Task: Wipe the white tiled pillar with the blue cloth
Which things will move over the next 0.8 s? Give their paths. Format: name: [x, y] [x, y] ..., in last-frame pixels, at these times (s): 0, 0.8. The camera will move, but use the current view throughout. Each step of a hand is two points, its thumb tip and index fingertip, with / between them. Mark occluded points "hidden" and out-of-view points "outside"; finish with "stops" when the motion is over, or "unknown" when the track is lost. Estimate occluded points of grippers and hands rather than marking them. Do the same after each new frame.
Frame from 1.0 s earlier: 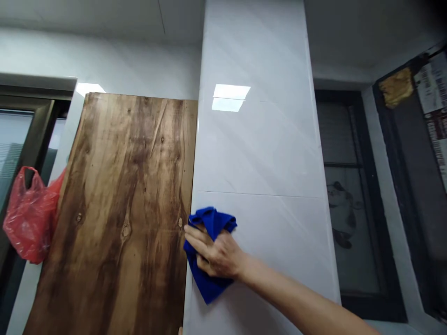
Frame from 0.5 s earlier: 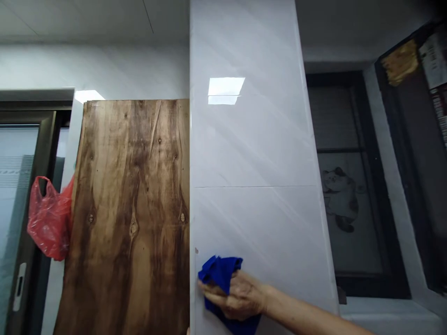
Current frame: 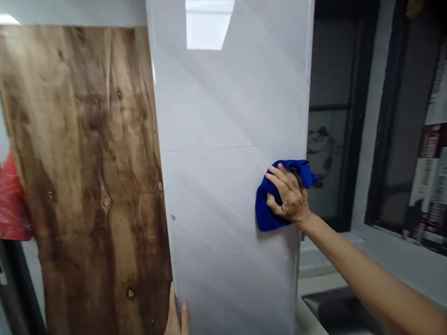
blue cloth: [283, 194] [294, 277]
left hand: [180, 301]/[171, 286] [192, 294]/[173, 282]
right hand: [268, 194]/[265, 177] [285, 275]/[294, 260]

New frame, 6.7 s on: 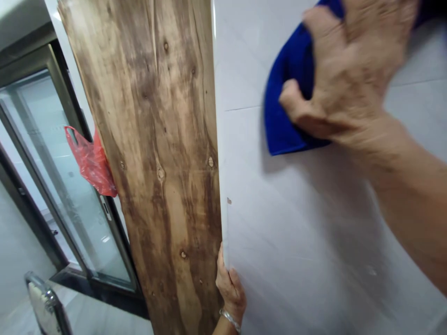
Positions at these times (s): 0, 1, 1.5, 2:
blue cloth: [307, 79] outside outside outside
left hand: [228, 268]/[220, 250] outside outside outside
right hand: [287, 91]/[317, 114] outside/[237, 322] outside outside

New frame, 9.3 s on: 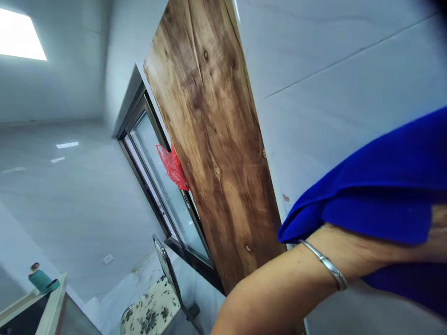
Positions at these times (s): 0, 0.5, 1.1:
blue cloth: hidden [421, 189] [430, 209]

